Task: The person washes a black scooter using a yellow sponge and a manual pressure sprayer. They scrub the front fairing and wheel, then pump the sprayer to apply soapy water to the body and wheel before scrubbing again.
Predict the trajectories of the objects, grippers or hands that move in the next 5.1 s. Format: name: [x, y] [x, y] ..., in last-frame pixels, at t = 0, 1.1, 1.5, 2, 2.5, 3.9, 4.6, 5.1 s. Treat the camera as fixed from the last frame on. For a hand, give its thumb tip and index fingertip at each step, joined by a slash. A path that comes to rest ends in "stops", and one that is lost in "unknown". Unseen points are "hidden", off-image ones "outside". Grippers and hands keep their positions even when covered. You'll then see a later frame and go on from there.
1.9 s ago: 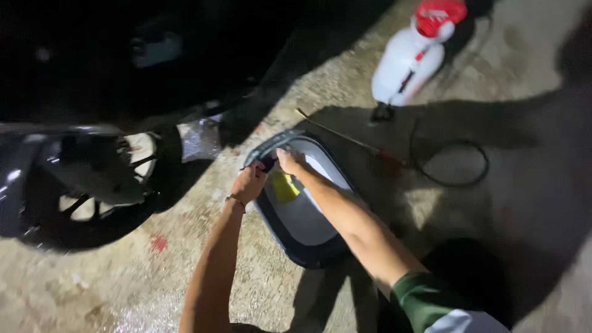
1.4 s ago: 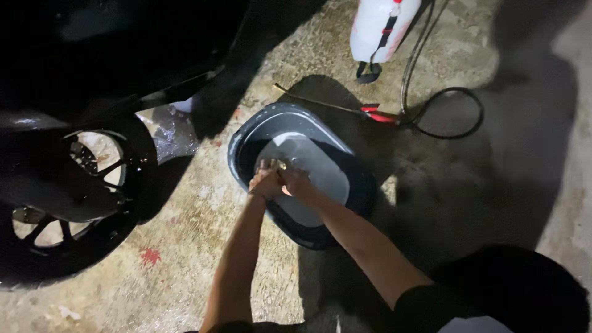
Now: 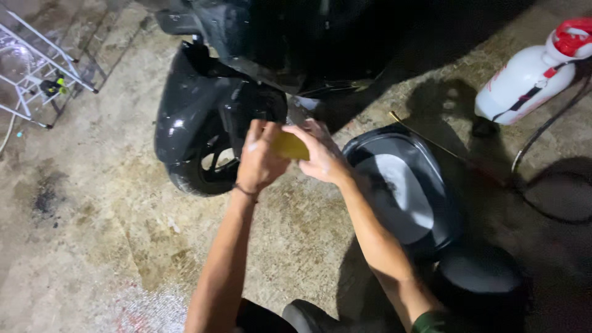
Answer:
yellow sponge: [290, 145] [185, 114] [193, 64] [204, 82] [234, 77] [218, 106] [202, 124] [194, 78]
scooter front wheel with black fender: [211, 120] [211, 120] [218, 114] [216, 110] [229, 115] [232, 135] [234, 142] [251, 136]
left hand: [290, 157]/[282, 130] [191, 137]/[180, 116] [223, 132]/[162, 105] [223, 130]/[166, 109] [255, 120]/[199, 77] [215, 117]/[195, 113] [204, 115]/[201, 102] [198, 113]/[209, 127]
right hand: [303, 160]/[286, 127] [187, 139]/[185, 119] [203, 78]/[200, 56] [218, 90]/[215, 69] [239, 94]/[242, 75] [230, 122]/[222, 101] [217, 134]/[204, 118] [198, 102]/[203, 94]

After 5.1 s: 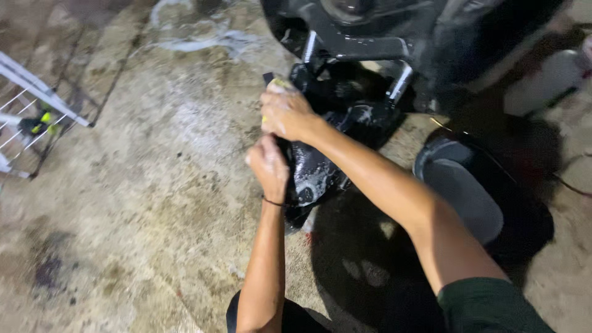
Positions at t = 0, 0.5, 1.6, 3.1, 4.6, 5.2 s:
yellow sponge: [275, 100] hidden [343, 78] hidden [336, 151] [337, 153]
scooter front wheel with black fender: [319, 155] [328, 143] [337, 138] [323, 151] [318, 156] [318, 160]
left hand: [268, 134]/[273, 148] [301, 121]/[295, 104] [322, 120]/[292, 108] [262, 123]/[270, 116] [313, 131]/[302, 106] [311, 140]/[301, 111]
right hand: [264, 123]/[268, 115] [324, 133]/[330, 120] [342, 82]/[353, 61] [265, 90]/[274, 78] [327, 166]/[327, 144] [322, 160]/[324, 142]

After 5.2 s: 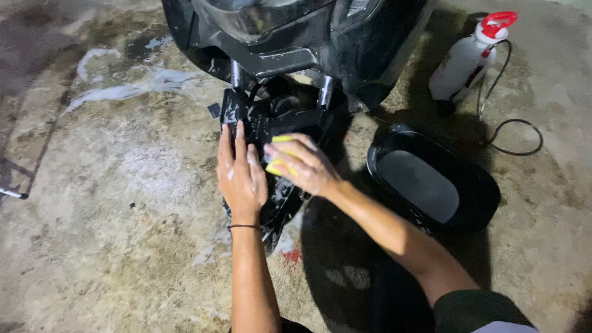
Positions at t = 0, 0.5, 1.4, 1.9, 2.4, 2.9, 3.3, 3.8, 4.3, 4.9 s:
yellow sponge: [280, 155] [259, 152] [307, 119] [350, 117] [345, 132] [338, 142] [322, 170] [324, 164] [356, 104] [353, 129]
scooter front wheel with black fender: [266, 166] [268, 158] [276, 161] [288, 153] [307, 141] [317, 129] [311, 127] [309, 124] [304, 124] [309, 122]
left hand: [251, 149]/[235, 124] [239, 150]/[223, 137] [304, 152]/[282, 130] [321, 164]/[289, 122] [329, 140]/[290, 116] [319, 130]/[274, 117] [308, 122]/[262, 108] [302, 123]/[260, 109] stops
right hand: [268, 166]/[264, 148] [253, 159]/[250, 139] [298, 132]/[298, 108] [349, 110]/[360, 96] [344, 136]/[352, 112] [331, 149]/[339, 125] [316, 176]/[312, 172] [321, 157]/[317, 151] [353, 110]/[354, 100] [355, 123]/[358, 116]

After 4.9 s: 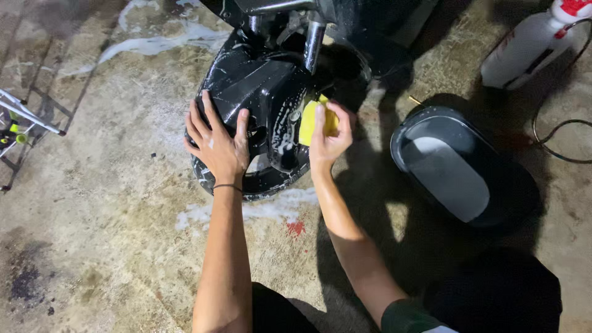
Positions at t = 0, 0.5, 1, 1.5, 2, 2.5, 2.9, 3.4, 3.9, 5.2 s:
yellow sponge: [316, 122] [299, 137] [252, 67] [261, 94] [321, 111] [247, 87] [252, 133] [279, 101] hidden [279, 139]
scooter front wheel with black fender: [262, 111] [261, 115] [260, 121] [262, 127] [293, 156] [301, 162] [301, 162] [301, 164] [296, 159] [303, 165]
left hand: [247, 111]/[205, 92] [227, 103]/[202, 107] [229, 111]/[205, 114] [230, 120]/[206, 122] [305, 161]/[273, 174] [211, 134]/[232, 131] [252, 116]/[233, 92] [267, 94]/[264, 97] [242, 122]/[249, 129] [292, 143]/[276, 115]
right hand: [318, 116]/[324, 109] [295, 150]/[306, 120] [243, 86]/[244, 60] [252, 101]/[256, 86] [317, 117]/[313, 104] [259, 117]/[240, 95] [266, 144]/[238, 112] [288, 135]/[290, 86] [283, 133]/[285, 84] [301, 131]/[299, 86]

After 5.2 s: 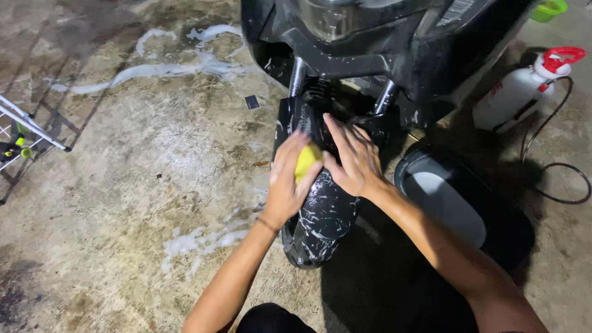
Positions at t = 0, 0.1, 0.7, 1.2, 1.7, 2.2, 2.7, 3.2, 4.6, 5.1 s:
yellow sponge: [307, 161] [302, 175] [379, 157] [489, 216] [429, 234] [452, 232] [491, 212] [430, 177] [325, 81] [315, 80]
scooter front wheel with black fender: [321, 187] [320, 187] [336, 186] stops
left hand: [320, 165]/[307, 139] [310, 185]/[299, 153] [381, 177]/[378, 132] [483, 227]/[508, 192] [419, 230]/[422, 221] [442, 233]/[442, 224] [470, 222]/[485, 194] [417, 194]/[420, 156] [308, 86]/[301, 74] [301, 87]/[298, 82]
right hand: [325, 156]/[329, 115] [330, 149]/[325, 119] [381, 187]/[387, 151] [473, 230]/[485, 190] [432, 245]/[437, 222] [459, 239]/[463, 223] [485, 228]/[496, 195] [423, 196]/[429, 153] [312, 64]/[305, 56] [293, 60]/[294, 68]

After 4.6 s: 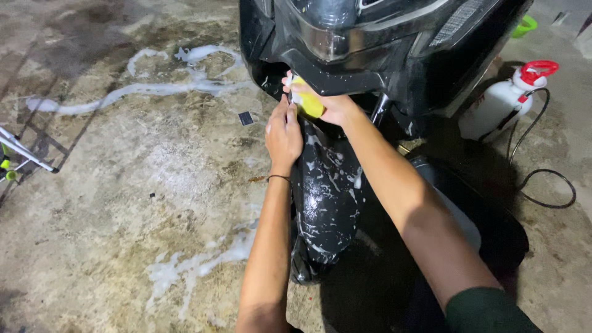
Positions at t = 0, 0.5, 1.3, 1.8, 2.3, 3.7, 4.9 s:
yellow sponge: [308, 100] [299, 99] [297, 93] [310, 102] [293, 104] [274, 77] [278, 83]
left hand: [291, 106]/[285, 94] [285, 106]/[283, 101] [285, 106]/[273, 97] [281, 102]/[284, 93] [296, 119]/[285, 99] [297, 93]/[295, 69] [290, 86]/[281, 68]
right hand: [295, 84]/[289, 77] [277, 81]/[279, 88] [285, 102]/[288, 96] [297, 107]/[306, 82] [293, 114]/[302, 89] [298, 115]/[300, 112] [294, 111]/[298, 109]

